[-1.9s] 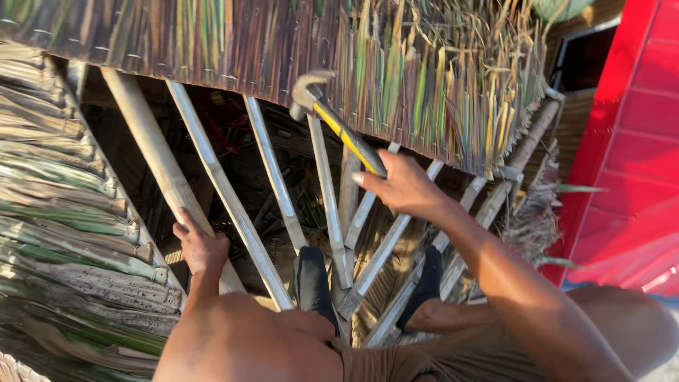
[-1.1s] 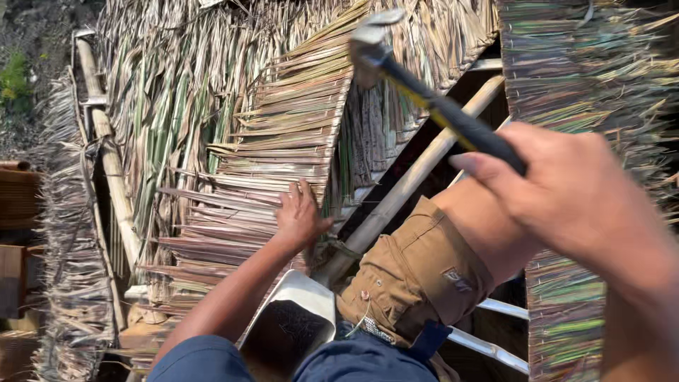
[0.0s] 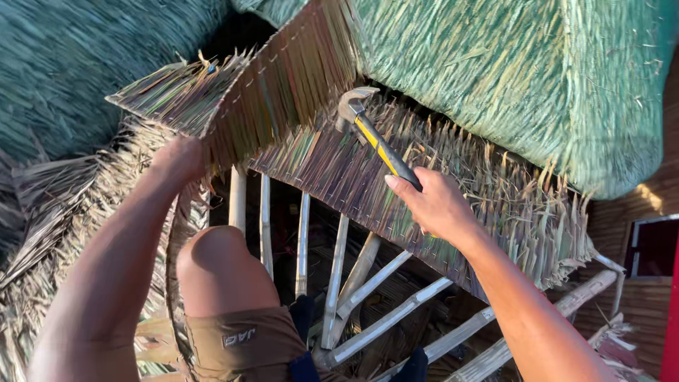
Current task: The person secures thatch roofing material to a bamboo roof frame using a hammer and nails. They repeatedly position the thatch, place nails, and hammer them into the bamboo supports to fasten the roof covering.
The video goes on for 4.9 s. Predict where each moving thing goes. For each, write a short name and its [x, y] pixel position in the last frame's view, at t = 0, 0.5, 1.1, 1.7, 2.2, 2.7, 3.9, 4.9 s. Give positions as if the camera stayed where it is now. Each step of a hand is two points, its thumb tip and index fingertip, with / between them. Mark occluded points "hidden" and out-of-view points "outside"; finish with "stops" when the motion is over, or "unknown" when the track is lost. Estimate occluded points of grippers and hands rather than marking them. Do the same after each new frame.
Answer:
claw hammer with yellow and black handle: [380, 146] [444, 112] [626, 198] [520, 319] [543, 380] [544, 368] [513, 325] [493, 296]
long stitched palm thatch panel: [249, 117] [353, 120] [492, 125] [487, 254] [482, 265] [484, 255] [398, 181] [375, 214]
left hand: [200, 163]/[192, 160] [290, 13]/[285, 1] [536, 177]/[542, 165] [451, 279]/[462, 267] [453, 287]/[457, 279] [441, 273]/[453, 259] [354, 177]/[355, 178] [307, 217]/[303, 211]
right hand: [387, 180]/[411, 200] [442, 155]/[451, 184] [591, 239]/[597, 254] [503, 334]/[510, 340] [520, 368]/[521, 372] [514, 356]/[526, 364] [493, 320]/[495, 318] [471, 295]/[481, 295]

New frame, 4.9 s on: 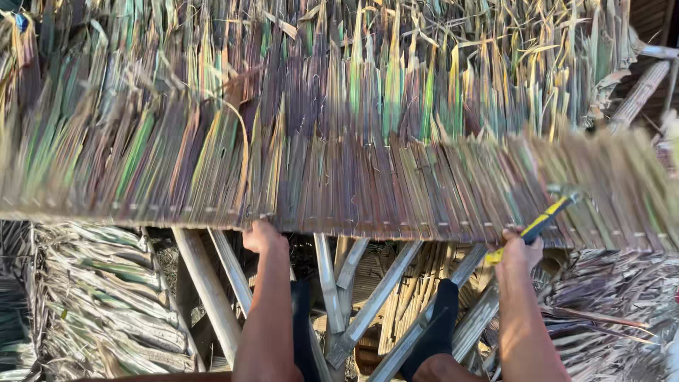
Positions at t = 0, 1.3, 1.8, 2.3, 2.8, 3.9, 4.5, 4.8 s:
claw hammer with yellow and black handle: [536, 226] [376, 243] outside outside outside [667, 284] [492, 225] [493, 213]
long stitched palm thatch panel: [339, 183] [264, 258] [264, 258] [264, 258] [264, 258] [348, 182] [359, 172] [327, 177]
small metal nails: hidden hidden hidden hidden outside [389, 241] [353, 213] hidden
left hand: [256, 219]/[250, 211] [252, 256]/[248, 235] outside outside outside [393, 245]/[398, 241] [358, 207]/[358, 205] [312, 215]/[315, 208]
right hand: [504, 232]/[518, 228] [380, 278]/[391, 289] outside outside outside outside [473, 231]/[481, 231] [459, 216]/[464, 214]

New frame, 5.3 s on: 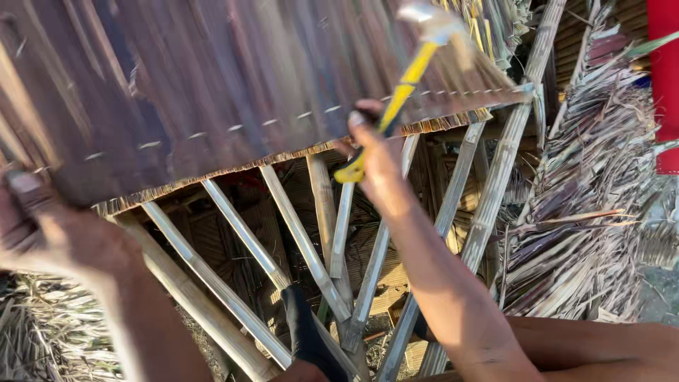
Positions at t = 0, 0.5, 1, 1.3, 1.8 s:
claw hammer with yellow and black handle: [399, 101] [329, 184] [425, 138] [513, 111] [494, 121]
long stitched palm thatch panel: [138, 95] [205, 181] [198, 173] [222, 163] [235, 148]
left hand: [39, 186]/[39, 180] [230, 209]/[229, 207] [306, 189]/[305, 185] [293, 186]/[292, 181] [287, 182]/[284, 172]
right hand: [352, 124]/[359, 113] [313, 200]/[316, 196] [424, 158]/[430, 165] [487, 124]/[491, 121] [475, 131]/[482, 126]

